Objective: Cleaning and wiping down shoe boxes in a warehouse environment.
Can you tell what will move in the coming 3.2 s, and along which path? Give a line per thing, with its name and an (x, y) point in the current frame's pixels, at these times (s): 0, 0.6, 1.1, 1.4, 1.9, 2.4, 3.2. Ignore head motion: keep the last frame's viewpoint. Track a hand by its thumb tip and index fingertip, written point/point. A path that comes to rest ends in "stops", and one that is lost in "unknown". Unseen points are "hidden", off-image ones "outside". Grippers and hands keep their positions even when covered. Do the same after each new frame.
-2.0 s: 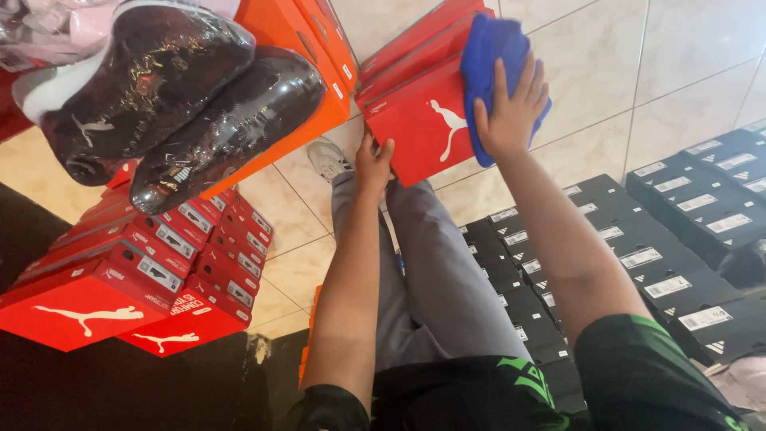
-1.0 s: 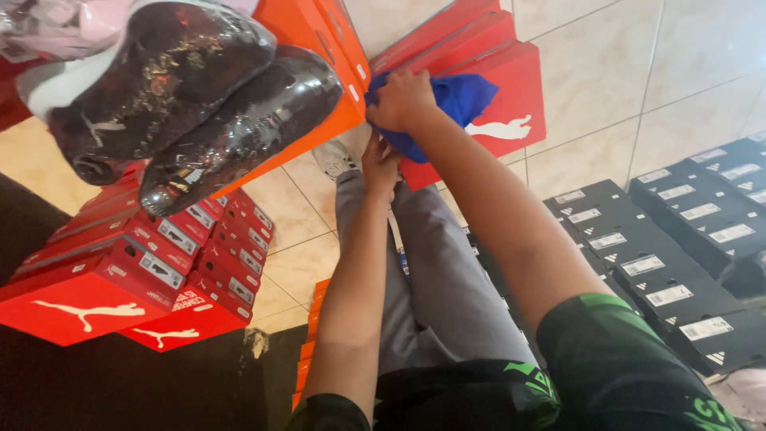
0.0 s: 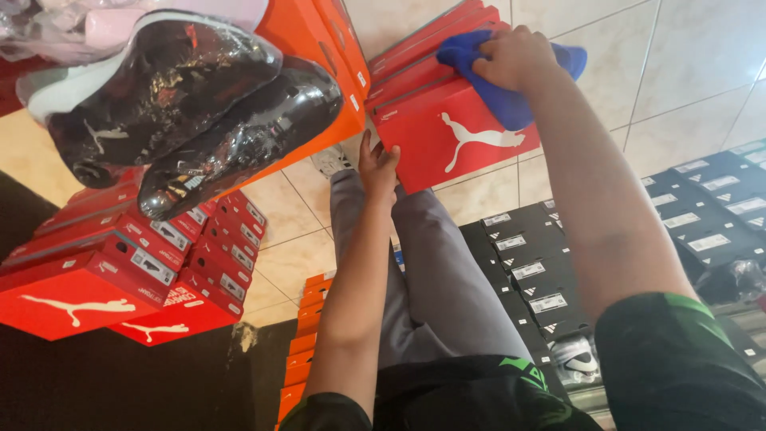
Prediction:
blue cleaning cloth: (505, 79) (483, 99) (497, 113) (459, 108) (526, 109) (518, 148) (504, 145)
left hand: (396, 144)/(367, 132) (396, 147)/(378, 127) (405, 141)/(389, 125) (401, 145)/(385, 126) (400, 147)/(391, 130) (397, 146)/(367, 126) (410, 146)/(377, 125)
right hand: (475, 59)/(485, 62) (466, 115)/(469, 79) (478, 136)/(492, 105) (435, 121)/(444, 83) (548, 43)/(530, 53) (497, 127)/(492, 129) (500, 121)/(495, 121)

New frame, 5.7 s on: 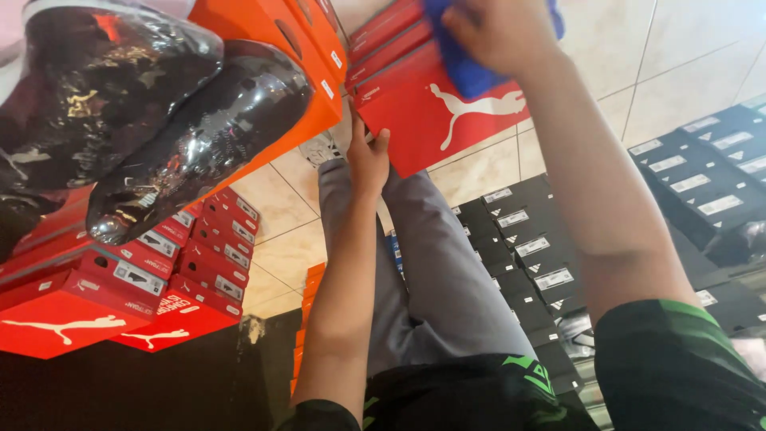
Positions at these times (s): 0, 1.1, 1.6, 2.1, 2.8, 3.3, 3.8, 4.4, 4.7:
blue cleaning cloth: (479, 57) (471, 73) (459, 138) (430, 135) (496, 77) (444, 123) (471, 79) (401, 116) (398, 108)
red Puma shoe box: (445, 102) (450, 103) (457, 92) (457, 86) (446, 90) (450, 87) (451, 95) (466, 96) (463, 87)
left hand: (386, 125)/(352, 98) (385, 132)/(357, 113) (389, 118)/(364, 108) (386, 121)/(361, 105) (388, 128)/(369, 110) (388, 126)/(367, 108) (390, 129)/(371, 110) (437, 163)/(425, 129) (423, 124)/(395, 95)
right hand: (452, 17)/(468, 17) (391, 72)/(408, 72) (407, 179)/(413, 171) (425, 155)/(428, 134) (479, 100)/(496, 57) (448, 118)/(477, 66) (479, 77)/(500, 33) (427, 116)/(430, 77) (459, 80)/(482, 36)

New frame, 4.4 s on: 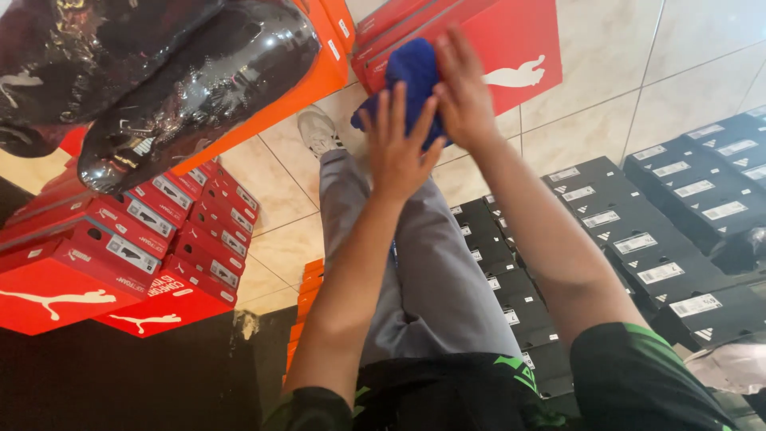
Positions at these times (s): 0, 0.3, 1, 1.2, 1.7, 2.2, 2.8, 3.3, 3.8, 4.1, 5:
blue cleaning cloth: (409, 84) (407, 78) (402, 69) (390, 79) (405, 139) (408, 144) (398, 120) (368, 110) (400, 134) (372, 107) (511, 157)
red Puma shoe box: (476, 62) (472, 61) (467, 64) (466, 60) (459, 58) (458, 61) (460, 64) (463, 59) (462, 62) (460, 72) (476, 80)
left hand: (444, 138)/(433, 99) (431, 96)/(404, 64) (395, 43)/(380, 41) (365, 74)/(357, 60) (387, 129)/(387, 121) (384, 138)/(377, 120) (370, 76)/(363, 56) (371, 72)/(361, 47) (393, 122)/(383, 104) (382, 83)/(368, 66) (475, 85)/(476, 37)
right hand: (437, 84)/(440, 41) (469, 53)/(493, 8) (443, 61)/(486, 11) (447, 60)/(491, 9) (446, 54)/(495, 7) (449, 52)/(498, 4) (450, 54)/(501, 6) (455, 49)/(509, 4) (455, 46)/(507, 2) (457, 52)/(502, 17) (527, 152)/(533, 136)

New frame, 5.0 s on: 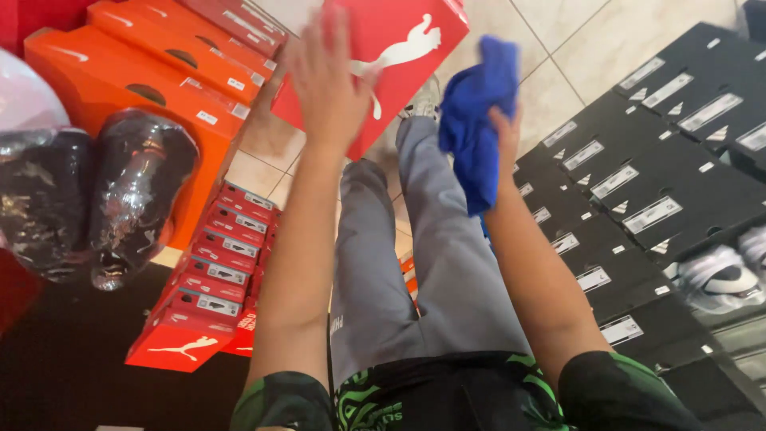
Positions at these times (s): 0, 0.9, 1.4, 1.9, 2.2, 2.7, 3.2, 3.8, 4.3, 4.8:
blue cleaning cloth: (476, 120) (427, 98) (456, 62) (402, 163) (504, 125) (589, 111) (436, 128) (438, 142) (480, 104) (515, 93)
red Puma shoe box: (373, 60) (393, 56) (384, 62) (382, 63) (376, 58) (381, 88) (397, 83) (422, 77) (409, 91) (410, 94)
left hand: (379, 65)/(347, 17) (371, 62)/(332, 17) (366, 66)/(326, 20) (358, 70)/(323, 19) (355, 74)/(318, 43) (379, 198)/(384, 192) (386, 192)/(382, 181) (394, 195)/(393, 181) (392, 197)/(386, 181) (393, 200)/(387, 181)
right hand: (489, 110)/(504, 84) (430, 72)/(414, 60) (451, 45)/(440, 29) (366, 152)/(398, 76) (454, 144)/(488, 75) (539, 131)/(530, 68) (434, 149)/(410, 123) (439, 169)/(416, 145) (465, 121)/(447, 95) (507, 90)/(498, 72)

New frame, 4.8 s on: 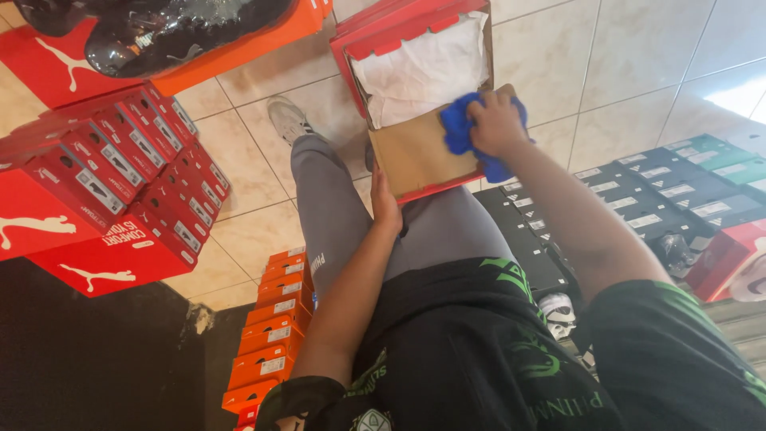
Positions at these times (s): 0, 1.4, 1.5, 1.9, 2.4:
blue cleaning cloth: (479, 134) (408, 166) (410, 172) (580, 158) (471, 135)
red Puma shoe box: (431, 93) (435, 94) (431, 94) (424, 75) (410, 81)
left hand: (381, 167)/(373, 153) (378, 166)/(373, 155) (378, 165)/(376, 158) (352, 126)/(372, 132) (356, 99)/(342, 102)
right hand: (475, 130)/(474, 115) (404, 174)/(390, 160) (416, 168)/(399, 157) (567, 123)/(512, 122) (467, 85)/(469, 80)

